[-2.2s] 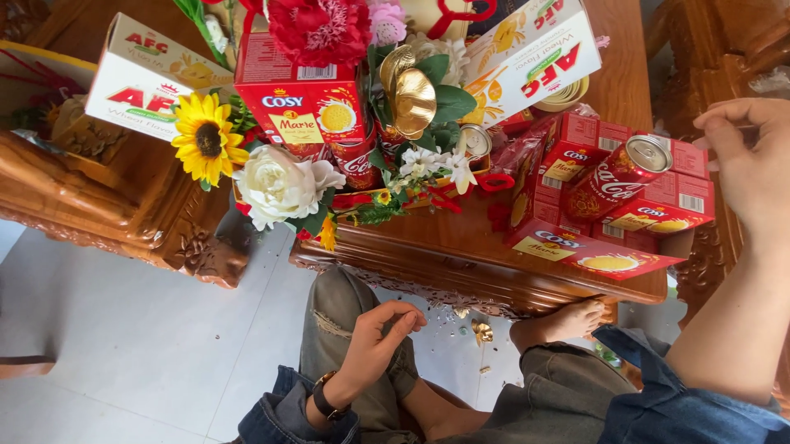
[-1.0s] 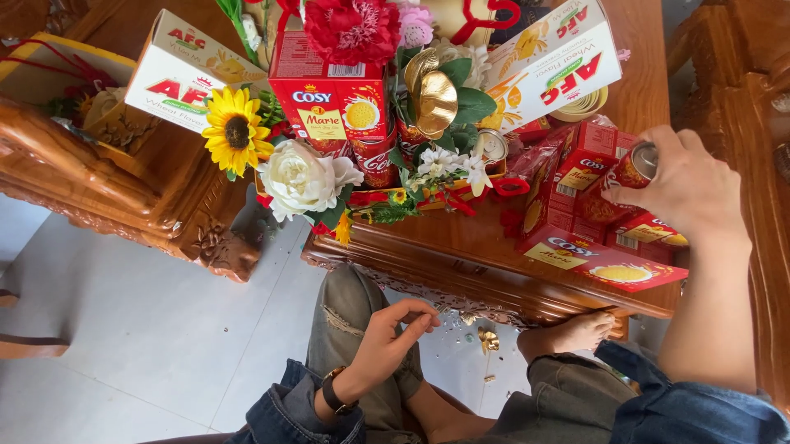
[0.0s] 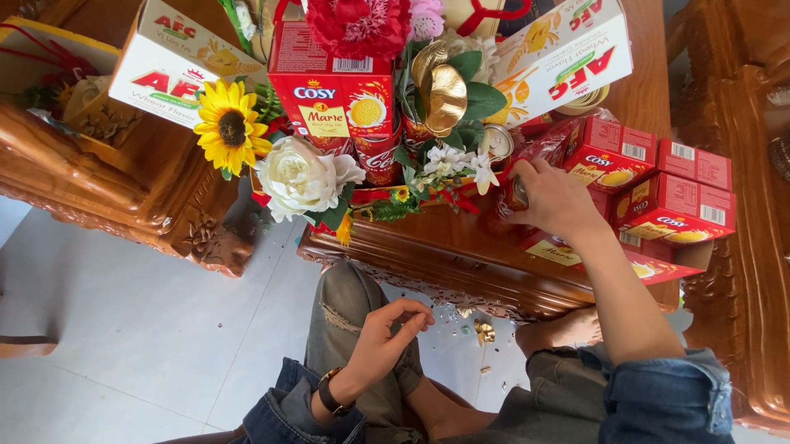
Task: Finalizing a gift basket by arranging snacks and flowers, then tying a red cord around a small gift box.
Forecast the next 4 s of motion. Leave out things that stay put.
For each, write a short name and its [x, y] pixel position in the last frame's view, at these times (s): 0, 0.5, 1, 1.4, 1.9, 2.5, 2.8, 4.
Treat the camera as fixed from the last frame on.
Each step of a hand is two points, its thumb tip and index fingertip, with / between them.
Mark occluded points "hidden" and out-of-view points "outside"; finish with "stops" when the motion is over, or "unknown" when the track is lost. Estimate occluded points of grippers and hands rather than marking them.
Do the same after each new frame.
red Coca-Cola can: [509, 203] [509, 178] [517, 170] stops
red fuzzy pipe-cleaner cord: [515, 218] [515, 218] [500, 236] [484, 254] [460, 281] [480, 289] [473, 290] [471, 310]
left hand: [423, 316]/[433, 314] [416, 313]/[427, 312] [426, 313]/[435, 313] [427, 316]/[435, 315] [454, 293]/[448, 267] [463, 291]/[459, 291] [465, 297]/[456, 286] [458, 316]/[453, 313]
right hand: [503, 222]/[521, 180] [504, 186]/[522, 141] [477, 238]/[497, 224] [502, 250]/[499, 238] [470, 288]/[464, 274] [518, 293]/[526, 287] [507, 298]/[498, 287] [493, 336]/[485, 328]

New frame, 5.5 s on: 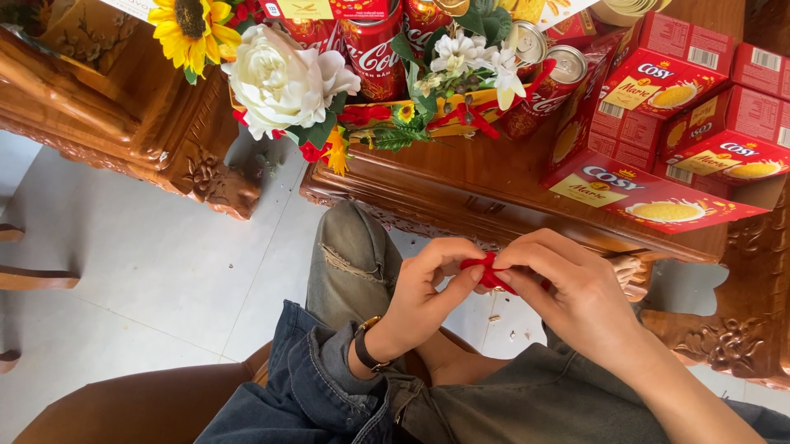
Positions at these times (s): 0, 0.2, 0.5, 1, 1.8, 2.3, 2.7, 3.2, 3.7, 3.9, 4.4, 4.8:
red fuzzy pipe-cleaner cord: [488, 271] [486, 274] [483, 284] [482, 261] [487, 254] [472, 249] [490, 275] [481, 265] [507, 279] [504, 265] [511, 263] [516, 261]
left hand: [479, 273]/[483, 257] [479, 274]/[490, 260] [486, 287]/[487, 277] [473, 264]/[476, 265] [473, 262]/[474, 266] [452, 253]/[460, 258] [477, 274]/[480, 282] [471, 260]/[477, 261] [500, 303]/[509, 313] [500, 293]/[510, 299] [491, 280]/[488, 273] [481, 277]/[482, 283]
right hand: [501, 271]/[495, 266] [502, 272]/[498, 263] [525, 277]/[495, 276] [499, 276]/[496, 263] [512, 261]/[504, 266] [483, 266]/[485, 269] [490, 263]/[491, 259] [519, 270]/[509, 273] [527, 251]/[532, 253] [498, 273]/[497, 280] [516, 254]/[527, 267] [518, 262]/[515, 268]

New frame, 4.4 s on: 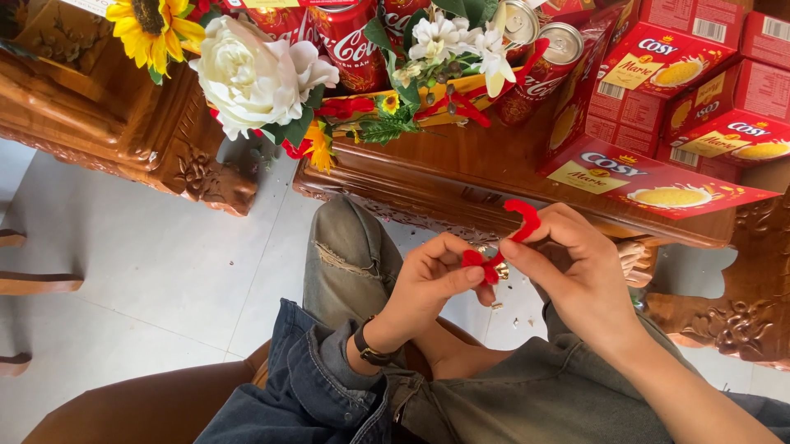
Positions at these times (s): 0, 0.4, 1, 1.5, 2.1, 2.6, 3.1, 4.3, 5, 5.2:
red fuzzy pipe-cleaner cord: [501, 255] [506, 253] [501, 262] [504, 269] [501, 257] [495, 255] [500, 245] [467, 234] [482, 253] [497, 258]
left hand: [480, 274]/[478, 266] [471, 271]/[472, 276] [461, 260]/[462, 260] [469, 260]/[468, 278] [467, 264]/[467, 272] [459, 267]/[464, 261] [467, 257]/[477, 239] [444, 231]/[447, 229] [468, 254]/[466, 254] [480, 270]/[484, 268]
right hand: [506, 246]/[517, 260] [506, 255]/[504, 261] [492, 275]/[499, 265] [477, 275]/[487, 263] [487, 261]/[486, 268] [484, 258]/[482, 275] [494, 250]/[495, 246] [471, 251]/[476, 255] [493, 240]/[483, 242] [502, 240]/[496, 248]

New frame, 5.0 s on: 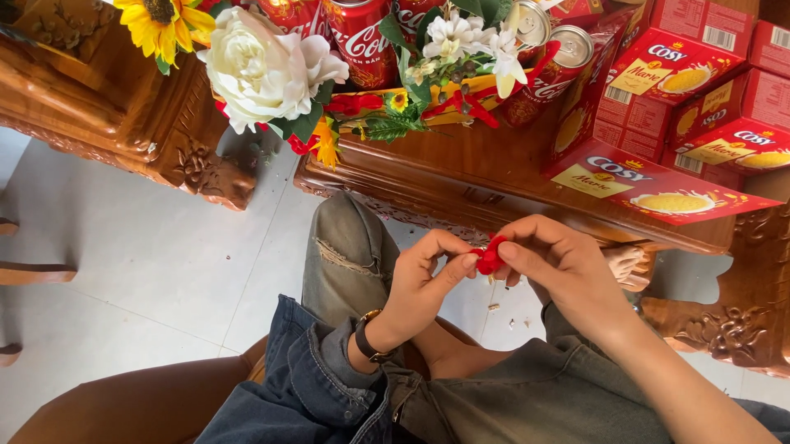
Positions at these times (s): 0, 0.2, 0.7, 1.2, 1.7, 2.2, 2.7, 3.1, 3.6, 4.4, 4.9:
red fuzzy pipe-cleaner cord: [490, 257] [506, 262] [492, 258] [482, 249] [484, 245] [489, 246] [496, 243] [493, 241] [476, 259] [479, 254] [500, 287]
left hand: [475, 257]/[474, 258] [488, 273]/[492, 272] [489, 274]/[495, 271] [474, 266]/[482, 258] [463, 257]/[475, 251] [475, 262]/[482, 255] [468, 261]/[473, 264] [467, 258]/[474, 255] [469, 269]/[474, 264] [470, 274]/[471, 268] [501, 300]/[509, 294]
right hand: [503, 245]/[491, 245] [511, 244]/[504, 252] [506, 253]/[497, 235] [513, 255]/[513, 246] [486, 281]/[482, 283] [485, 287]/[484, 281] [541, 241]/[540, 245] [538, 245]/[538, 245] [517, 254]/[518, 262] [513, 243]/[515, 254] [500, 256]/[497, 254]

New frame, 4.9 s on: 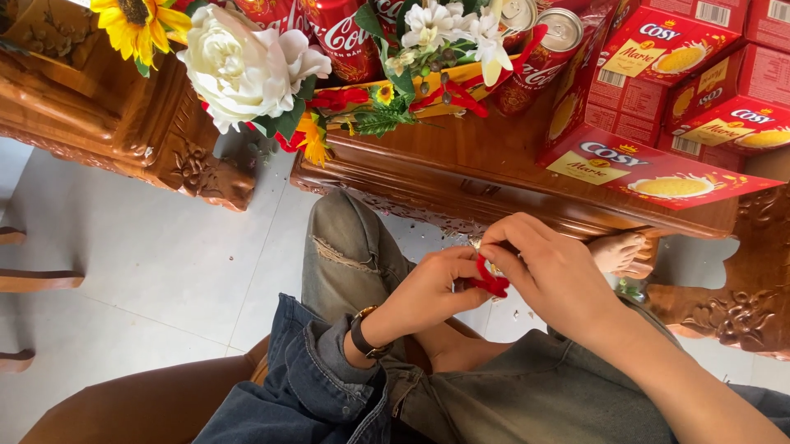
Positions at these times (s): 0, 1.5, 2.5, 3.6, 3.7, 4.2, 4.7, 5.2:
red fuzzy pipe-cleaner cord: [490, 280] [494, 257] [506, 261] [480, 262] [486, 267] [472, 255] [473, 258] [474, 269]
left hand: [491, 293]/[500, 286] [477, 259]/[482, 247] [454, 256]/[462, 262] [452, 258]/[456, 254] [458, 268]/[466, 260] [463, 262]/[477, 269] [459, 248]/[473, 250] [474, 282]/[481, 290]
right hand: [489, 248]/[486, 246] [500, 244]/[487, 247] [485, 257]/[483, 248] [507, 271]/[520, 307] [516, 269]/[542, 310] [494, 249]/[485, 242] [488, 259]/[488, 280] [493, 254]/[487, 257]

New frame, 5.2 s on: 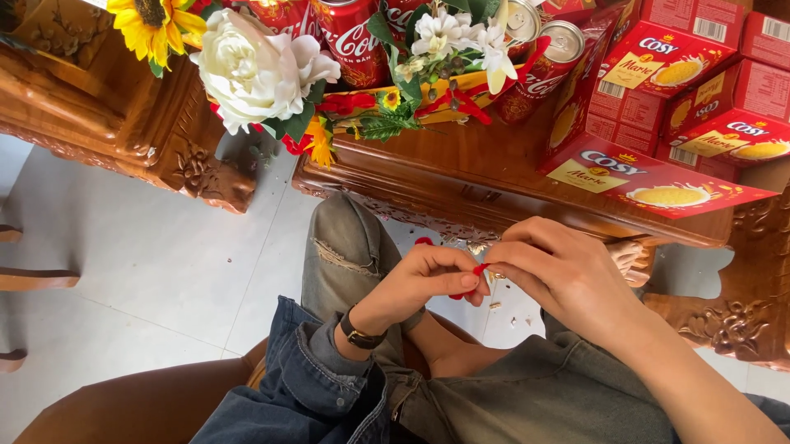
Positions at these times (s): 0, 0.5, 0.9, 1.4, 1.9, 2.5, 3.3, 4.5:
red fuzzy pipe-cleaner cord: [478, 270] [487, 272] [500, 261] [496, 258] [507, 266] [502, 254] [573, 216] [571, 210]
left hand: [477, 283]/[484, 291] [475, 279]/[484, 284] [465, 273]/[468, 296] [487, 268]/[496, 269] [499, 277]/[507, 289] [490, 263]/[497, 282] [498, 282]/[489, 308] [486, 243]/[492, 244]
right hand: [497, 256]/[490, 259] [505, 266]/[508, 275] [550, 241]/[551, 243] [514, 259]/[514, 252] [509, 247]/[508, 246] [504, 258]/[500, 257] [620, 182]/[631, 182] [515, 235]/[515, 239]

